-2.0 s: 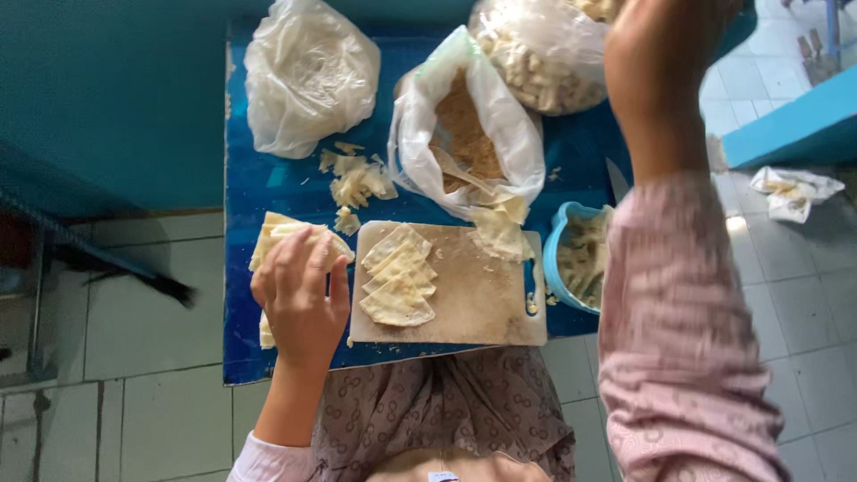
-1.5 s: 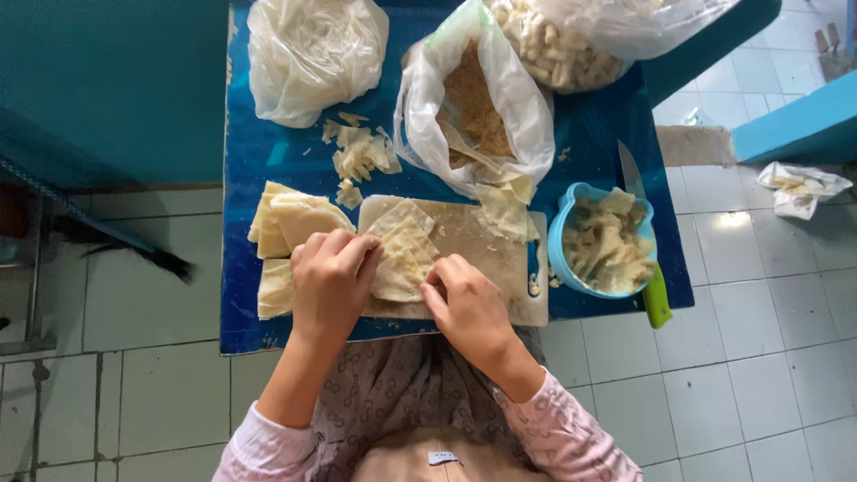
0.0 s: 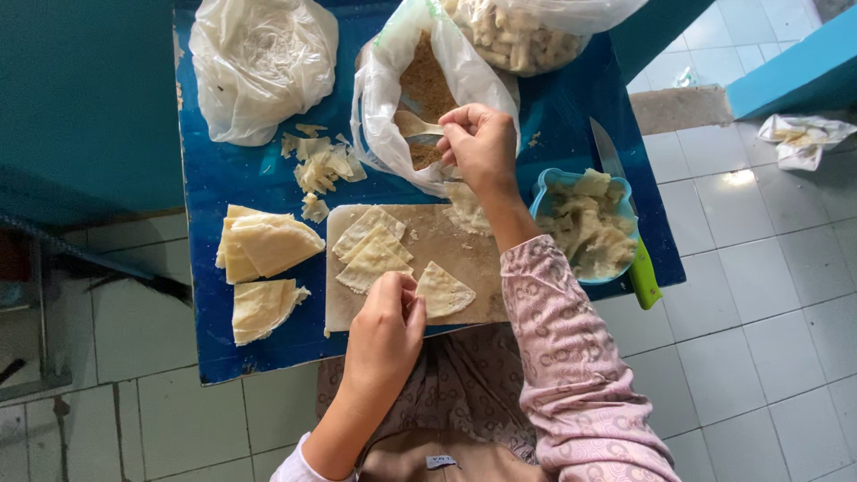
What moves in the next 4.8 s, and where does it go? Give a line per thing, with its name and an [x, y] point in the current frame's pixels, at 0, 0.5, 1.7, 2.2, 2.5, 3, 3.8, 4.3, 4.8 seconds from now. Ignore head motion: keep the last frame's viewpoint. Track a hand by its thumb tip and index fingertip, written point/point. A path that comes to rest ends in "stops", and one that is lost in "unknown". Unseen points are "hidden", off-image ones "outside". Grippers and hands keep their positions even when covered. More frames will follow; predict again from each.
white plastic spoon: [419, 126] [453, 150] [414, 150] [382, 191] stops
left hand: [419, 299]/[410, 288] [412, 304]/[404, 285] [434, 301]/[429, 271] [432, 305]/[426, 298] [430, 304]/[419, 290] [429, 313]/[432, 295] [432, 313]/[429, 302] [429, 312]/[423, 300] [427, 307]/[422, 294]
right hand: [447, 120]/[440, 120] [509, 152]/[499, 149] [462, 224]/[445, 188] [463, 287]/[468, 285] [447, 292]/[454, 277] [462, 314]/[452, 297] [450, 307]/[454, 303] [449, 313]/[452, 303] [446, 303]/[448, 293]

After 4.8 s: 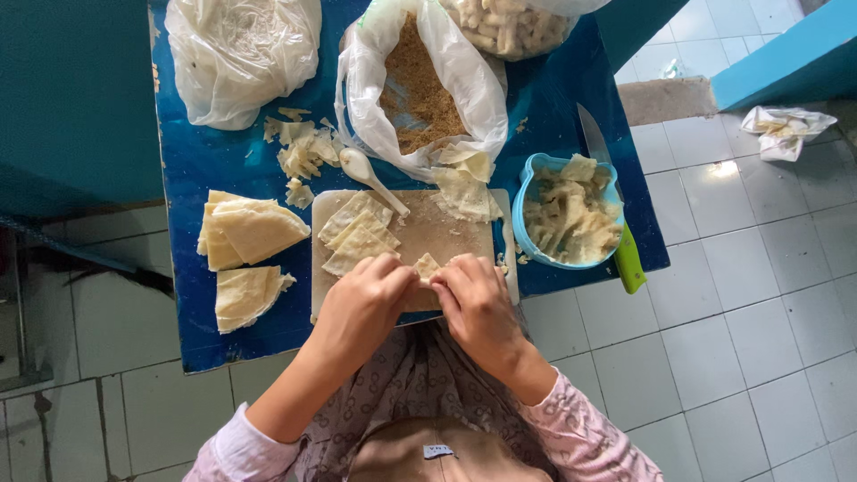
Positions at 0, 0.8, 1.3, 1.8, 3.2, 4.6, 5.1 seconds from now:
white plastic spoon: [368, 175] [368, 175] [368, 175] [368, 175] [367, 160] [442, 217] [432, 276]
triangular pastry wrapper: [426, 270] [420, 275] [410, 253] hidden hidden hidden hidden
triangular pastry wrapper: [360, 245] [360, 245] [360, 245] [360, 245] [425, 269] [418, 274] [417, 272]
left hand: [415, 292]/[410, 279] [402, 292]/[409, 248] [292, 239]/[273, 194] [310, 215]/[301, 206] [414, 280]/[404, 276] [391, 280]/[382, 272] [391, 279]/[387, 265]
right hand: [434, 287]/[435, 278] [441, 287]/[432, 241] [422, 249]/[423, 237] unknown

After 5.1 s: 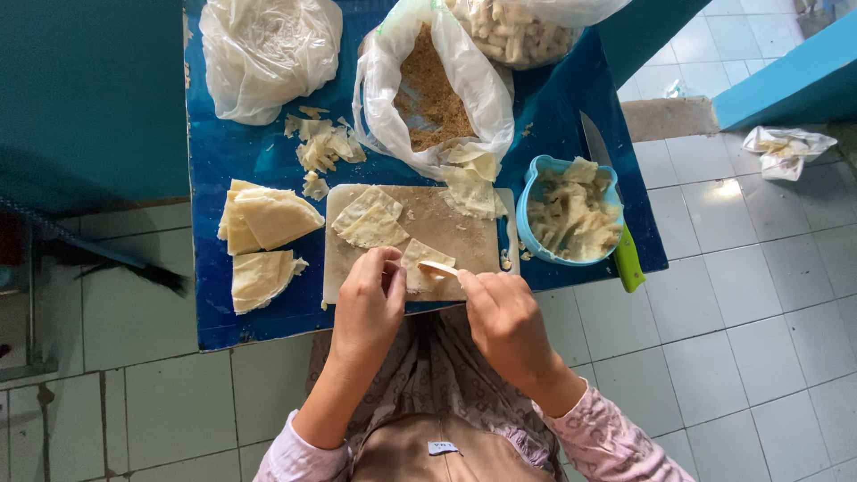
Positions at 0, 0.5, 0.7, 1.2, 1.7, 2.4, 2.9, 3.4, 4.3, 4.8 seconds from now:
white plastic spoon: [439, 268] [456, 198] [430, 76] [422, 73] stops
triangular pastry wrapper: [424, 265] [429, 265] [428, 265] [421, 261] [419, 258] [419, 255] [418, 254] [419, 259] [423, 255] [409, 242]
left hand: [399, 271]/[396, 257] [411, 274]/[408, 259] [418, 280]/[412, 268] [419, 276]/[409, 272] [416, 278]/[411, 257] [419, 274]/[413, 267] [410, 280]/[410, 266] [409, 276]/[407, 265] [389, 264]/[405, 210] [328, 210]/[306, 167]
right hand: [471, 297]/[463, 272] [488, 212]/[477, 196] [447, 127]/[452, 81] [442, 257]/[445, 255] [432, 272]/[432, 265] [433, 269]/[440, 265] [430, 278]/[429, 271] [427, 272]/[426, 263] [456, 262]/[440, 212] [419, 241]/[418, 223]

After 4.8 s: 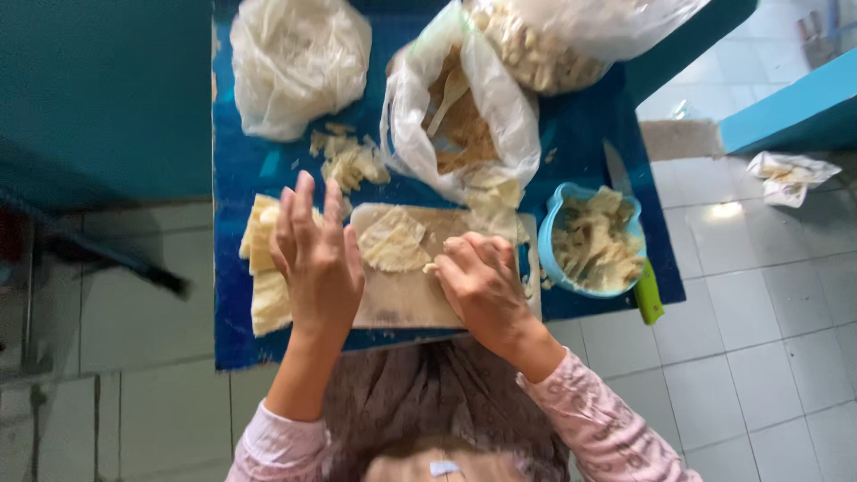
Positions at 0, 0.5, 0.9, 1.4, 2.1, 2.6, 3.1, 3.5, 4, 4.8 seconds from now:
white plastic spoon: [450, 96] [450, 96] [450, 96] [450, 96] [453, 152] [469, 149] [460, 277] [452, 292] [450, 277] [447, 118]
triangular pastry wrapper: [396, 248] [396, 248] [392, 247] [442, 285] [442, 285] [442, 285] [434, 291] [434, 290] [436, 291] [427, 282]
left hand: [350, 232]/[332, 189] [369, 228]/[360, 227] [368, 231]/[360, 230] [391, 262]/[375, 258] [416, 292]/[416, 263] [408, 294]/[400, 280] [406, 296]/[398, 296] [406, 295]/[401, 291] [411, 291]/[407, 287] [424, 294]/[414, 290]

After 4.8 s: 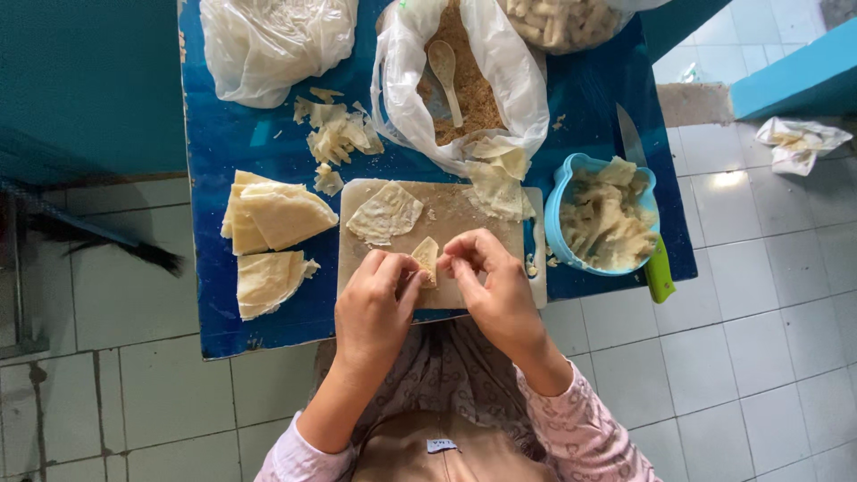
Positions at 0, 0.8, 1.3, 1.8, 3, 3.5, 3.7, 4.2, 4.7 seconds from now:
triangular pastry wrapper: [384, 214] [384, 214] [384, 214] [384, 214] [384, 214] [384, 214] [384, 214] [384, 214] [428, 247]
left hand: [422, 273]/[412, 269] [411, 300]/[425, 269] [419, 281]/[422, 267] [409, 285]/[416, 268] [407, 295]/[414, 252] [328, 209]/[314, 153] [342, 179]/[327, 148] [358, 191]/[350, 189] [356, 202]/[353, 192]
right hand: [450, 264]/[447, 255] [458, 296]/[443, 271] [442, 275]/[449, 271] [435, 280]/[439, 269] [445, 298]/[437, 254] [425, 254]/[425, 241] [535, 149]/[541, 125] [429, 219]/[427, 216] [464, 260]/[453, 245]

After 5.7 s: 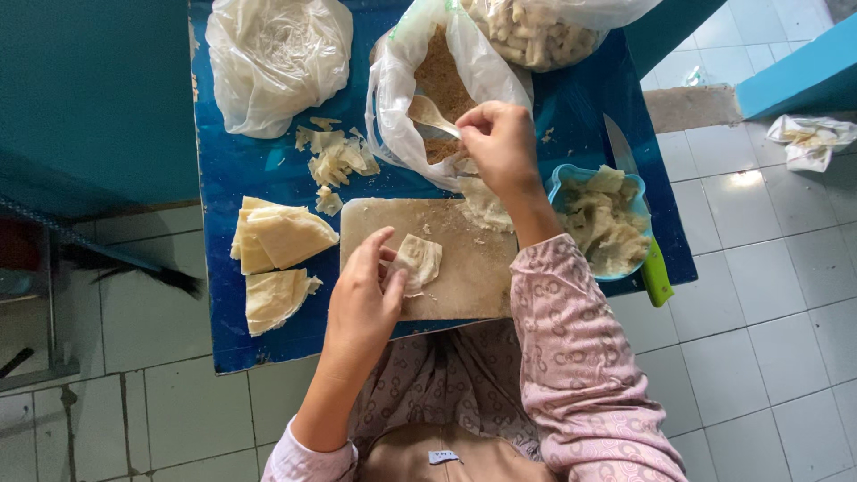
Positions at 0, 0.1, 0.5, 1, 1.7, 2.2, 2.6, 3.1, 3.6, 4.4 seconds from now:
white plastic spoon: [434, 116] [444, 120] [451, 201] [433, 273] [440, 128] stops
left hand: [402, 274]/[391, 232] [397, 273]/[384, 233] [392, 284]/[375, 250] [391, 280]/[374, 247] [419, 270]/[412, 250] [413, 278]/[410, 265] [414, 271]/[404, 257] [415, 271]/[410, 263] [414, 272]/[407, 251] [408, 275]/[407, 266]
right hand: [463, 125]/[459, 123] [475, 129]/[470, 129] [498, 217]/[490, 212] [473, 330]/[462, 302] [446, 198]/[450, 189] [445, 246]/[445, 246] [426, 259]/[431, 249] [440, 248]/[440, 234] [427, 260]/[429, 246] [432, 268]/[438, 264]

